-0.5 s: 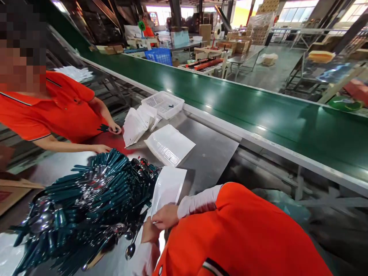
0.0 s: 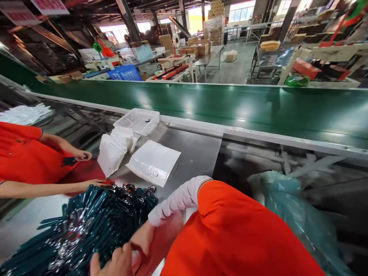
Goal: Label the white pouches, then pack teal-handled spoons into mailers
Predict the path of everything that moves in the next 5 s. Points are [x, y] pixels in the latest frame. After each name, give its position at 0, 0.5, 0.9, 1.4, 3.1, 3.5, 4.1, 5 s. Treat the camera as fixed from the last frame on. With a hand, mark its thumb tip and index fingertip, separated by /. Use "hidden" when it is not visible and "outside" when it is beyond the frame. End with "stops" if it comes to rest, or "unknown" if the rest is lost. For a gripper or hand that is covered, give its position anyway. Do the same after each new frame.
white bubble mailer: hidden [138, 263] [151, 263] [149, 265] [156, 250] [152, 258] outside outside

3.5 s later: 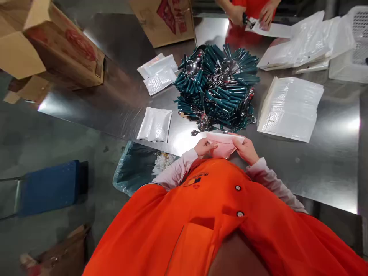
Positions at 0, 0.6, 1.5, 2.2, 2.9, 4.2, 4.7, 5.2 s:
white bubble mailer: [223, 146] [169, 118] [162, 119] stops
bunch of teal-handled spoons: hidden hidden [205, 117] [213, 139] [196, 146] [204, 145] [193, 149] [197, 145]
left hand: [218, 146]/[213, 147] [172, 129]/[171, 125] [204, 112]/[206, 111] [212, 141]/[212, 140] [200, 147]/[199, 143] unknown
right hand: [232, 138]/[227, 134] [217, 139]/[215, 138] [232, 126]/[234, 126] [221, 131]/[222, 127] [208, 138]/[210, 137] [204, 142]/[206, 141] [205, 138]/[203, 139] [204, 150]/[201, 151]

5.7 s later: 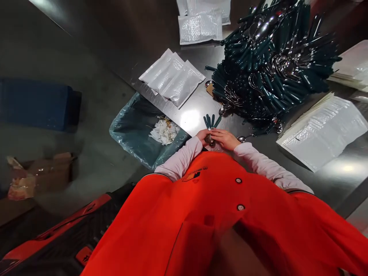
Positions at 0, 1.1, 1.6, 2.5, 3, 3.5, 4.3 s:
bunch of teal-handled spoons: [211, 130] [206, 126] [206, 124] [202, 127] [155, 138] [196, 135] [234, 140]
brown cardboard scrap: [210, 89] [210, 89] [210, 89] [210, 89] [168, 122] hidden hidden
left hand: [212, 130]/[215, 127] [211, 125]/[210, 127] [211, 122]/[210, 125] [206, 127]/[206, 129] [165, 134]/[165, 136] [199, 135]/[202, 135] [238, 140]/[236, 142]
right hand: [215, 139]/[210, 137] [213, 126]/[219, 128] [207, 133]/[211, 136] [202, 144]/[199, 143] [188, 131]/[185, 126] [240, 135]/[246, 136] [253, 146]/[249, 141]

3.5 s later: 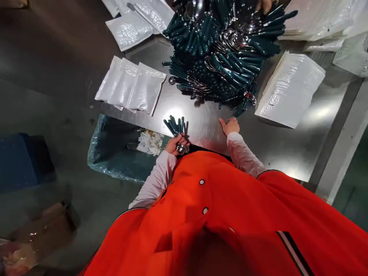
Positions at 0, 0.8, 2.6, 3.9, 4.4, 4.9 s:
bunch of teal-handled spoons: [178, 136] [217, 127] [222, 125] [205, 127] [205, 128] [207, 126]
left hand: [181, 135]/[184, 134] [220, 126]/[219, 128] [226, 130]/[220, 123] [209, 130]/[205, 126] stops
right hand: [220, 120]/[226, 119] [236, 126]/[231, 123] [238, 121]/[239, 113] [226, 131]/[225, 126] [226, 130]/[225, 126] [224, 127]/[222, 124]

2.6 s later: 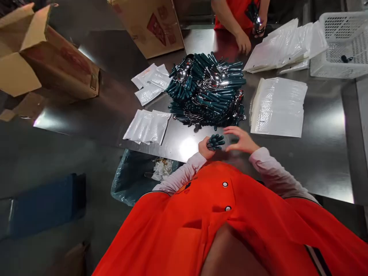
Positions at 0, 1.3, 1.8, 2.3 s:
bunch of teal-handled spoons: [214, 143] [201, 147] [200, 148] [204, 146]
left hand: [219, 146]/[212, 141] [205, 149]/[201, 145] [206, 150]/[200, 146] [206, 149]/[203, 145]
right hand: [227, 137]/[228, 131] [227, 149]/[225, 145] [227, 148]/[226, 145] [223, 145]/[221, 143]

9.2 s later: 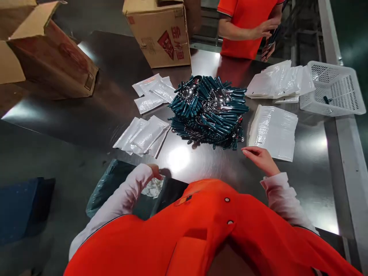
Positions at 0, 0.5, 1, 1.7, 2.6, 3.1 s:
right hand: [241, 151]/[239, 150] [224, 160]/[221, 159] [234, 167]/[231, 166] [231, 167]/[229, 165] [232, 145]/[228, 139] [234, 152]/[231, 149]

